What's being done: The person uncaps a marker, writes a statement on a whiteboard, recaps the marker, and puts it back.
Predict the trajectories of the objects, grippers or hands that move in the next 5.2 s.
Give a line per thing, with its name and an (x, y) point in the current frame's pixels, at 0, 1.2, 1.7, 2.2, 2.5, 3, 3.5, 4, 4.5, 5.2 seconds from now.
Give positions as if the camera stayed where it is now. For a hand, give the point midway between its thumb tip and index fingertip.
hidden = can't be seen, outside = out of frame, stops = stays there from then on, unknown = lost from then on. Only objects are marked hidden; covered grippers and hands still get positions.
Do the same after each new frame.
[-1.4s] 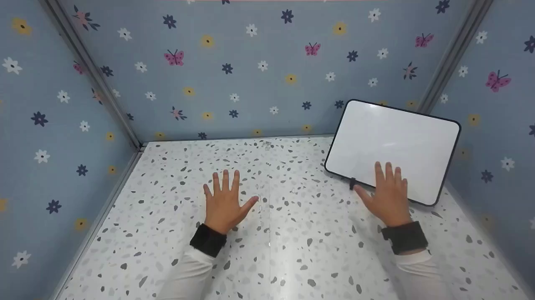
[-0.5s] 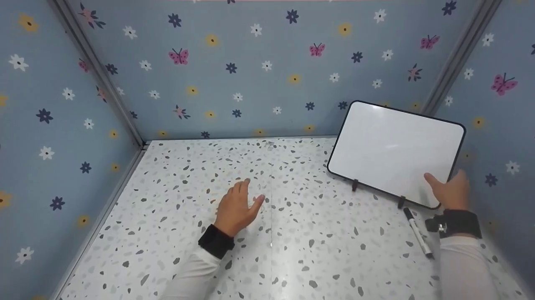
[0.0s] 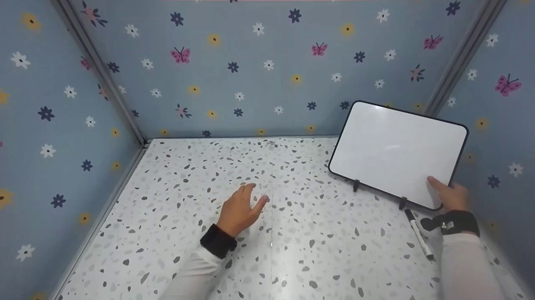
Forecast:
black-framed whiteboard: (398, 154) (370, 154) (344, 157) (314, 171) (304, 178) (302, 178) (302, 179) (303, 184) (304, 188) (304, 191)
white marker pen: (420, 236) (420, 236) (420, 236) (420, 236) (420, 236) (420, 236) (419, 233) (418, 230) (416, 214) (371, 201)
black marker cap: (410, 214) (410, 214) (410, 214) (410, 214) (410, 214) (410, 214) (409, 214) (409, 214) (408, 204) (358, 189)
left hand: (255, 187) (252, 185) (252, 183) (253, 184) (251, 183) (251, 188) (249, 189) (249, 193) (249, 198) (250, 202)
right hand: (437, 177) (405, 170) (378, 171) (349, 180) (340, 184) (342, 186) (386, 195) (409, 227) (409, 214) (362, 194)

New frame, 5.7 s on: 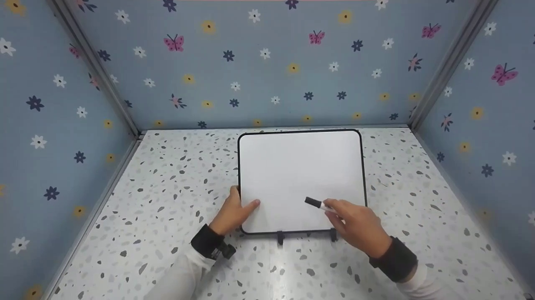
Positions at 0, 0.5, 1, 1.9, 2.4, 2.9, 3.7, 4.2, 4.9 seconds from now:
white marker pen: (329, 209) (316, 224) (310, 227) (309, 233) (315, 230) (327, 224) (330, 226) (328, 228) (325, 225)
black marker cap: (313, 202) (299, 221) (299, 226) (297, 232) (286, 226) (255, 209) (212, 191) (213, 199) (213, 205)
left hand: (243, 188) (273, 194) (292, 226) (287, 232) (277, 228) (249, 209) (208, 190) (208, 199) (208, 206)
right hand: (320, 205) (307, 221) (303, 226) (302, 231) (307, 229) (320, 222) (323, 223) (322, 225) (320, 226)

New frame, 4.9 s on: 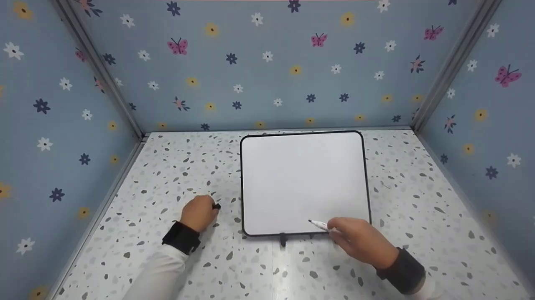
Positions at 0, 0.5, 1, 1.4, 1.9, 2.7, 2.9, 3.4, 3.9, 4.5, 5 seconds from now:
white marker pen: (328, 227) (331, 220) (332, 231) (326, 231) (323, 230) (288, 203) (281, 198) (270, 185) (269, 175) stops
left hand: (210, 208) (212, 200) (237, 186) (247, 195) (249, 200) (252, 199) stops
right hand: (323, 229) (320, 226) (320, 225) (319, 225) (300, 226) (269, 195) (263, 189) (250, 177) (253, 168) stops

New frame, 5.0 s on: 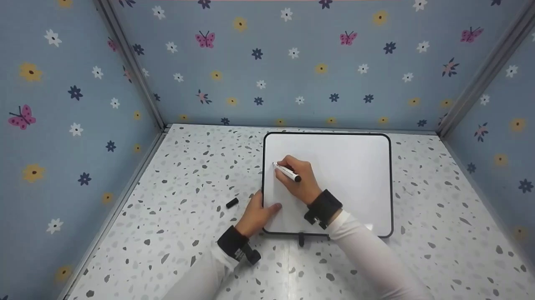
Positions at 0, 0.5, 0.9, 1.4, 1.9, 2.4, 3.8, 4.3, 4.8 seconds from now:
white marker pen: (288, 172) (287, 174) (288, 182) (289, 189) (291, 182) (290, 180) (298, 174) stops
right hand: (273, 165) (273, 168) (273, 177) (274, 184) (275, 176) (274, 174) (282, 167) (282, 166) (283, 171)

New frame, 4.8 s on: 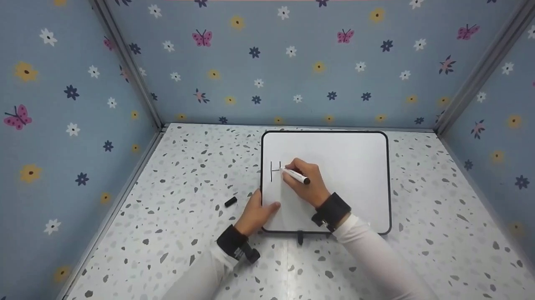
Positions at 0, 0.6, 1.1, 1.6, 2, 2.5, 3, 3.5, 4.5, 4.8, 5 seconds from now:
white marker pen: (296, 175) (296, 182) (297, 186) (301, 183) (300, 182) (303, 183) (307, 179) (302, 178) (302, 187) (306, 188) (309, 186)
right hand: (281, 169) (282, 177) (282, 181) (285, 176) (285, 175) (289, 176) (293, 173) (288, 172) (287, 181) (291, 181) (294, 180)

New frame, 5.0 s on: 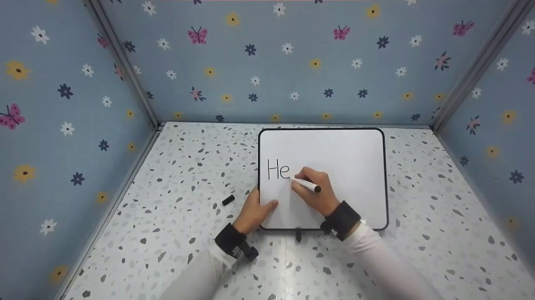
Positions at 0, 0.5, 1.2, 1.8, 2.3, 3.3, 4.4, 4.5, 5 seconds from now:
white marker pen: (306, 183) (309, 180) (309, 168) (308, 171) (308, 176) (313, 181) (317, 167) (317, 167) (316, 171)
right hand: (291, 178) (293, 174) (293, 161) (293, 165) (294, 170) (300, 177) (302, 160) (301, 160) (302, 165)

